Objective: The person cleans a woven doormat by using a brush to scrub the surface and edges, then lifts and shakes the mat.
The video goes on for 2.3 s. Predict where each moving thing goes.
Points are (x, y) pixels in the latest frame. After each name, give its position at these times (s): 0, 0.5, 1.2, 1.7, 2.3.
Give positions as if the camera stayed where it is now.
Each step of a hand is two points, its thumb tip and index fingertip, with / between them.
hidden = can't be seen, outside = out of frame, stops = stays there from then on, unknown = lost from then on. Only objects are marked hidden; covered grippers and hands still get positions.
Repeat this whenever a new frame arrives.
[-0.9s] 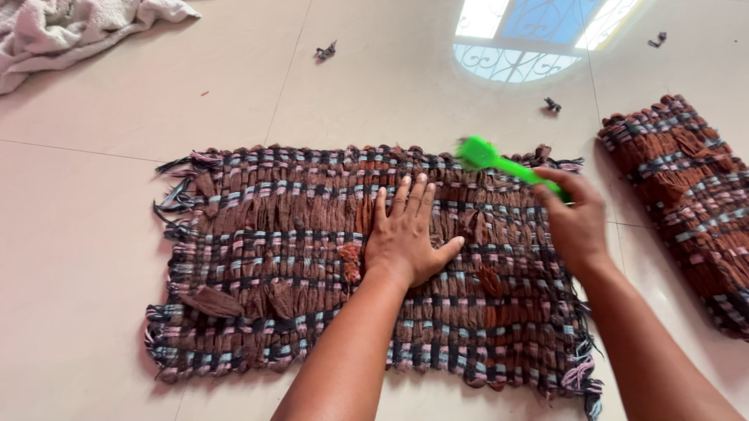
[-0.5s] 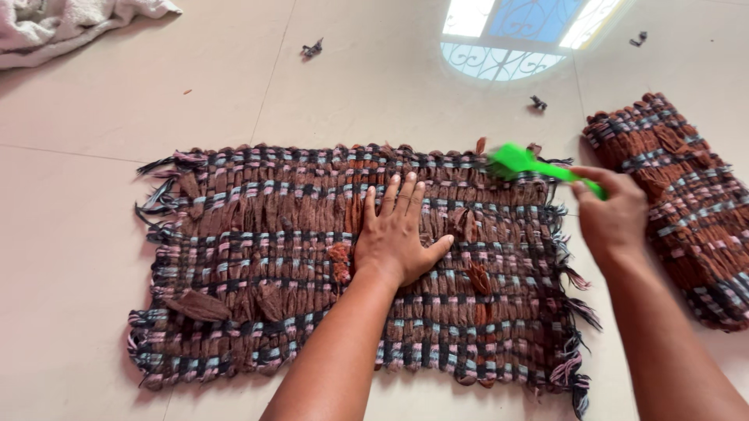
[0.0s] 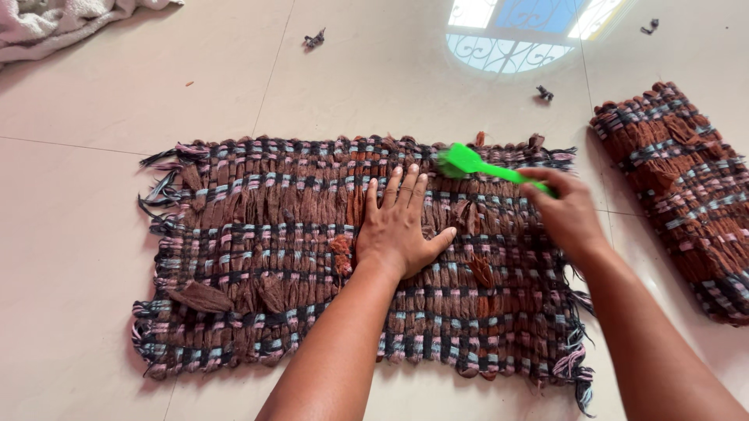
green plastic scrub brush: (491, 171) (488, 157) (491, 148) (551, 143) (464, 165)
left hand: (451, 232)/(420, 173) (450, 233)/(419, 175) (450, 232)/(418, 174) (450, 230)/(419, 173) (418, 236)/(402, 179)
right hand: (526, 185)/(520, 176) (519, 175)/(515, 163) (525, 173)/(517, 159) (582, 164)/(580, 154) (487, 180)/(485, 174)

